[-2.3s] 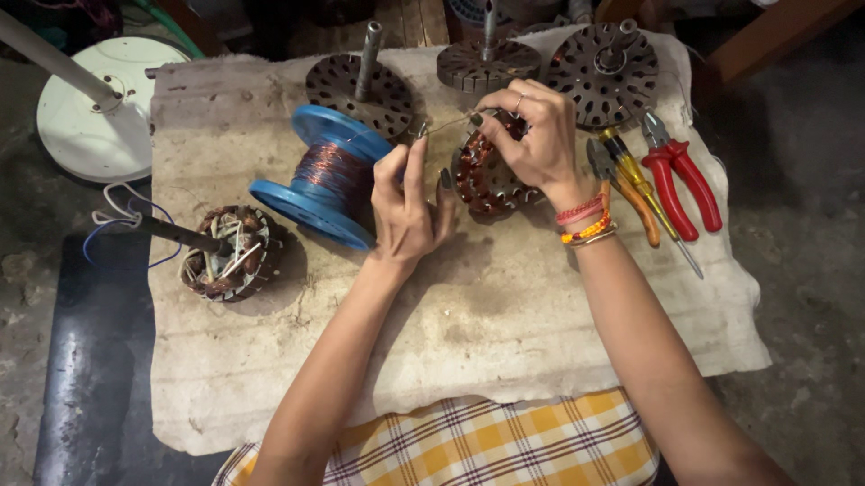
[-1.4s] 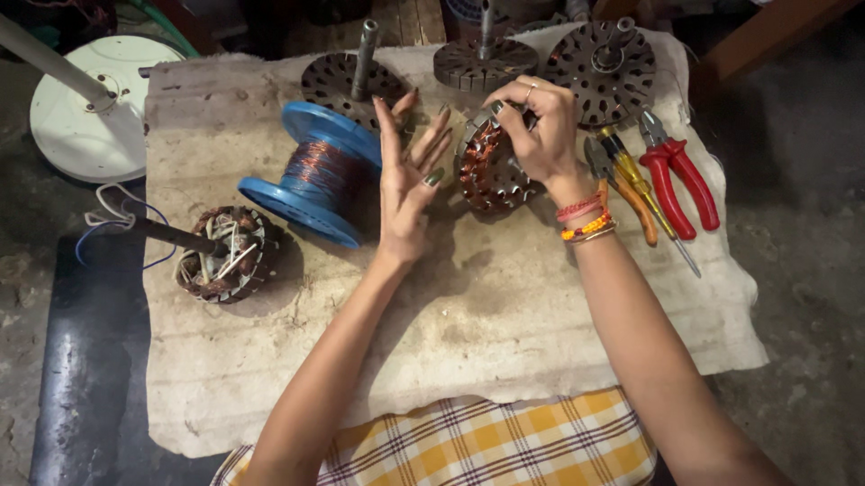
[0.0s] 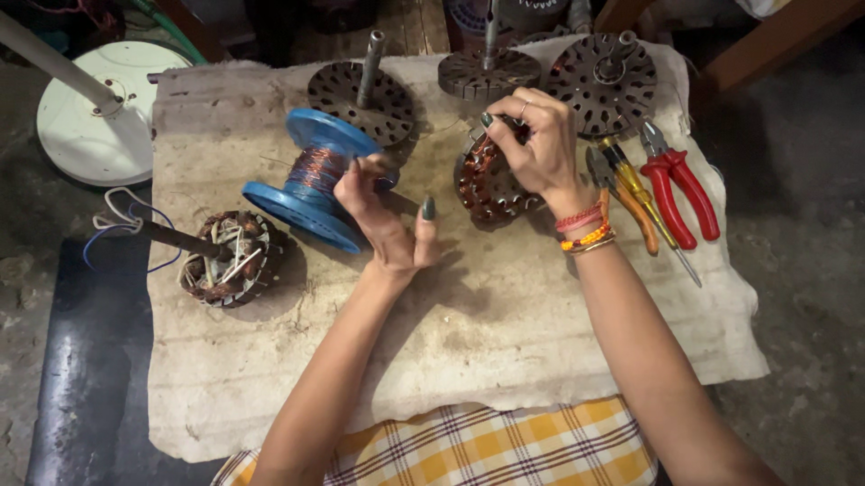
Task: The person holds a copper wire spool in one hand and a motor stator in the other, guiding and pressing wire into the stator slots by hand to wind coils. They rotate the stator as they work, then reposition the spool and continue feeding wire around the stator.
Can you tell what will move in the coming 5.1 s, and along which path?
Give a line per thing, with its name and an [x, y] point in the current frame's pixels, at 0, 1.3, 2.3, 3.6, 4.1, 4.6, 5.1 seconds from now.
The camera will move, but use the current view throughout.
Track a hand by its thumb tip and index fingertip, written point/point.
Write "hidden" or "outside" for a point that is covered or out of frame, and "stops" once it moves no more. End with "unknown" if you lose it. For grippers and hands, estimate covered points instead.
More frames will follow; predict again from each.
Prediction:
thin copper wire strand: [362, 159] [454, 120] [434, 124] [434, 127] [437, 128] [409, 119] [473, 128]
left hand: [426, 204]/[345, 160] [468, 196]/[449, 114] [462, 189]/[429, 115] [473, 210]/[432, 127] [445, 181]/[435, 129] [434, 194]/[408, 131] [461, 210]/[478, 146]
right hand: [489, 122]/[495, 116] [492, 126]/[489, 117] [491, 124]/[487, 116] [492, 125]/[487, 115] [496, 126]/[488, 115] [474, 144]/[488, 120] [479, 136]/[485, 119]

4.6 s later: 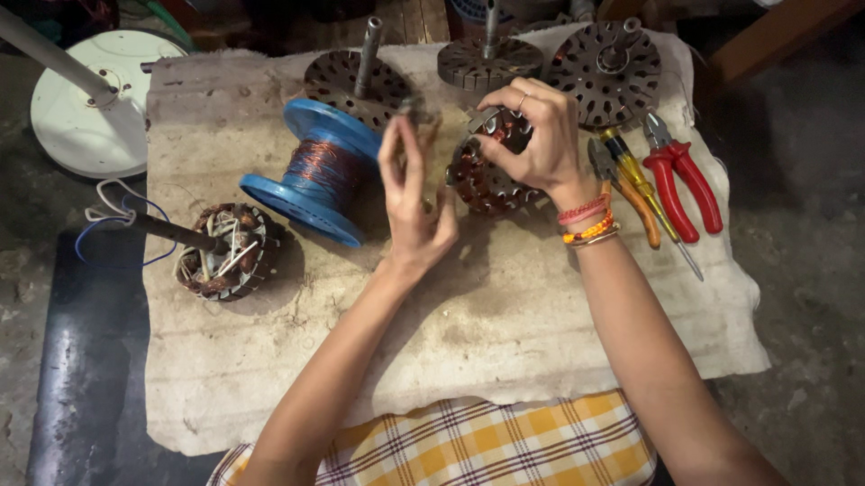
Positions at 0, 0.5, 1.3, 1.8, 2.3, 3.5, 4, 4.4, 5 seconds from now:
thin copper wire strand: [408, 111] [473, 120] [465, 117] [461, 111] [451, 115] [414, 105] [397, 98] [398, 114] [459, 117]
left hand: [434, 187]/[408, 122] [462, 203]/[479, 138] [456, 197]/[461, 126] [453, 195]/[465, 129] [444, 185]/[445, 121] [441, 184]/[411, 103] [454, 183]/[396, 106] [447, 181]/[399, 121] [474, 184]/[457, 126]
right hand: [474, 136]/[489, 111] [480, 127]/[486, 110] [479, 130]/[485, 111] [476, 118]/[484, 108] [473, 117]/[485, 108] [496, 103]/[489, 108] [481, 127]/[489, 110] [469, 125]/[483, 110] [480, 113]/[488, 108]

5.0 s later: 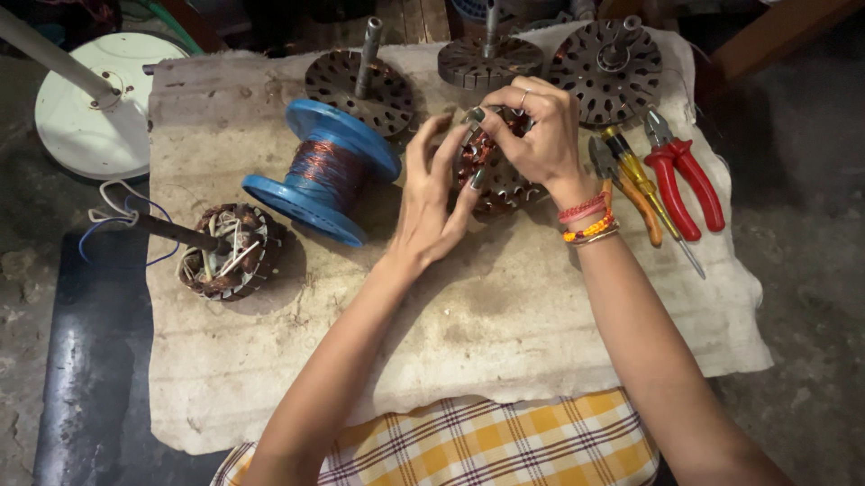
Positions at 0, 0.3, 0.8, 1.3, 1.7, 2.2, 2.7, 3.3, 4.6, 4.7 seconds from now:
thin copper wire strand: [459, 116] [467, 106] [437, 106] [406, 109] [400, 108] [441, 111] [479, 112] [481, 110] [371, 98] [359, 104]
left hand: [475, 183]/[458, 126] [465, 186]/[463, 107] [445, 183]/[432, 103] [449, 211]/[405, 108] [441, 200]/[396, 115] [458, 205]/[439, 121] [470, 193]/[483, 117] [446, 187]/[479, 114] [436, 182]/[372, 105] [438, 187]/[366, 112]
right hand: [480, 112]/[488, 107] [480, 117]/[487, 106] [493, 111]/[485, 107] [485, 119]/[486, 109] [464, 145]/[487, 111] [474, 119]/[486, 110] [485, 119]/[487, 105] [479, 123]/[487, 105] [483, 128]/[491, 109] [477, 132]/[488, 111]

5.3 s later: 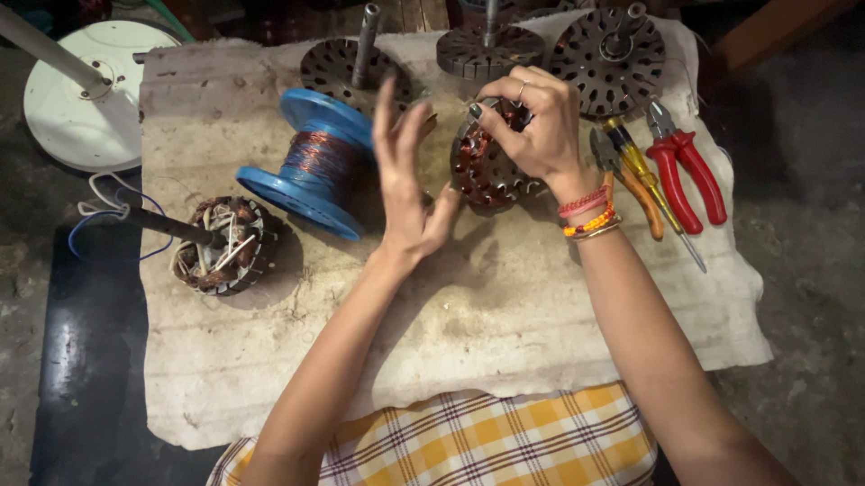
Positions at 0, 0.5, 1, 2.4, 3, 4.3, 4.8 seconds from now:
thin copper wire strand: [395, 86] [471, 108] [438, 97] [413, 90] [469, 101] [400, 84] [373, 85]
left hand: [454, 178]/[418, 101] [445, 186]/[467, 106] [442, 182]/[441, 93] [454, 186]/[412, 99] [456, 187]/[463, 103] [443, 186]/[404, 92] [433, 176]/[371, 89]
right hand: [477, 108]/[486, 100] [480, 104]/[488, 97] [488, 105]/[487, 96] [469, 120]/[484, 101] [469, 113]/[482, 98] [485, 109]/[487, 99] [481, 125]/[488, 104]

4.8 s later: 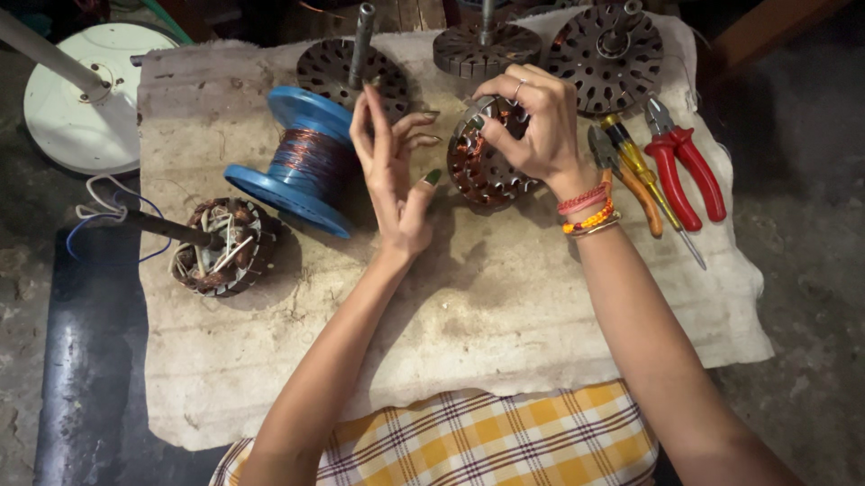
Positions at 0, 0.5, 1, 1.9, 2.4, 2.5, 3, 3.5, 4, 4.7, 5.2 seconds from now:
thin copper wire strand: [370, 85] [383, 98] [458, 99] [439, 99] [418, 102] [417, 102] [399, 101] [415, 90] [472, 96] [404, 92] [399, 106]
left hand: [431, 175]/[369, 89] [452, 190]/[386, 105] [490, 206]/[482, 126] [456, 180]/[438, 99] [437, 160]/[414, 105] [438, 166]/[414, 107] [427, 187]/[398, 111] [445, 180]/[432, 105] [458, 174]/[464, 101] [439, 170]/[406, 92] [450, 177]/[400, 109]
right hand: [479, 123]/[487, 103] [472, 113]/[484, 99] [475, 107]/[485, 99] [483, 104]/[485, 96] [481, 107]/[484, 97] [482, 108]/[485, 97] [469, 124]/[483, 101] [472, 109]/[484, 97] [474, 113]/[487, 94] [479, 110]/[482, 101] [466, 126]/[486, 102]

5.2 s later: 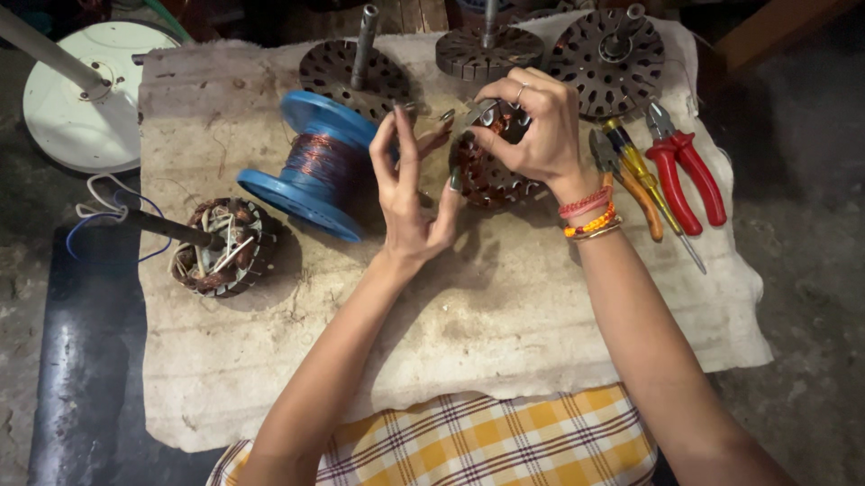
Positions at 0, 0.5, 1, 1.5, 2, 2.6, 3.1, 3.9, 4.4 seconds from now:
thin copper wire strand: [400, 108] [390, 112] [446, 102] [470, 105] [461, 100] [426, 91] [418, 104] [425, 114] [385, 105]
left hand: [450, 179]/[401, 110] [449, 186]/[392, 116] [471, 180]/[454, 111] [476, 191]/[466, 110] [456, 187]/[457, 102] [449, 179]/[425, 96] [424, 151]/[422, 102] [442, 154]/[426, 110] [421, 179]/[388, 107]
right hand: [467, 128]/[486, 104] [464, 135]/[482, 105] [468, 115]/[483, 101] [469, 118]/[484, 98] [470, 117]/[482, 100] [469, 117]/[483, 100] [470, 117]/[482, 102] [479, 125]/[485, 103] [471, 111]/[483, 105]

